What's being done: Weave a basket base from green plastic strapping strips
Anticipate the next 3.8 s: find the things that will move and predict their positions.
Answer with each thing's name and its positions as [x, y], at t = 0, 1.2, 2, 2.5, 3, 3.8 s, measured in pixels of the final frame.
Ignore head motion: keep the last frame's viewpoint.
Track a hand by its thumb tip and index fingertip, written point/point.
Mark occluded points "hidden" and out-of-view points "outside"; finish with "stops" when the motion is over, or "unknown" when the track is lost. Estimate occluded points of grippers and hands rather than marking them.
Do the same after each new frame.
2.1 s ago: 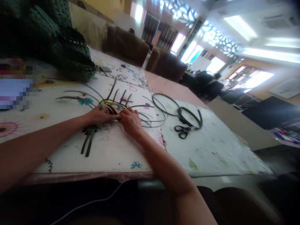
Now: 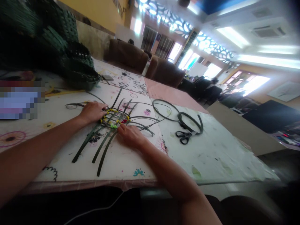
left hand: [106, 112]/[108, 109] [115, 129]/[123, 126] [120, 125]/[121, 125] [121, 126]/[119, 126] [120, 126]/[118, 126] [122, 127]/[120, 127]
right hand: [121, 132]/[120, 133] [125, 129]/[121, 127] [126, 127]/[118, 123] [125, 127]/[117, 123] [127, 124]/[123, 125] [142, 112]/[140, 113]

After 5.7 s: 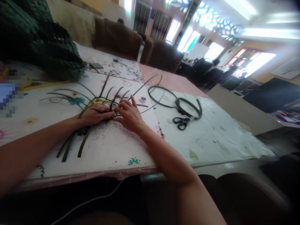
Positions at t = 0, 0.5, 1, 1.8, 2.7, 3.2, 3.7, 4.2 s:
woven green strip basket base: [105, 108] [105, 109] [102, 111] [117, 93] [108, 108] [107, 112] [106, 113] [106, 115]
right hand: [113, 116]/[114, 111] [112, 116]/[114, 116] [109, 119]/[114, 121] [130, 101]/[128, 106] [119, 121]/[118, 123] [113, 128]/[112, 129] [112, 127]/[115, 130] [112, 127]/[116, 131]

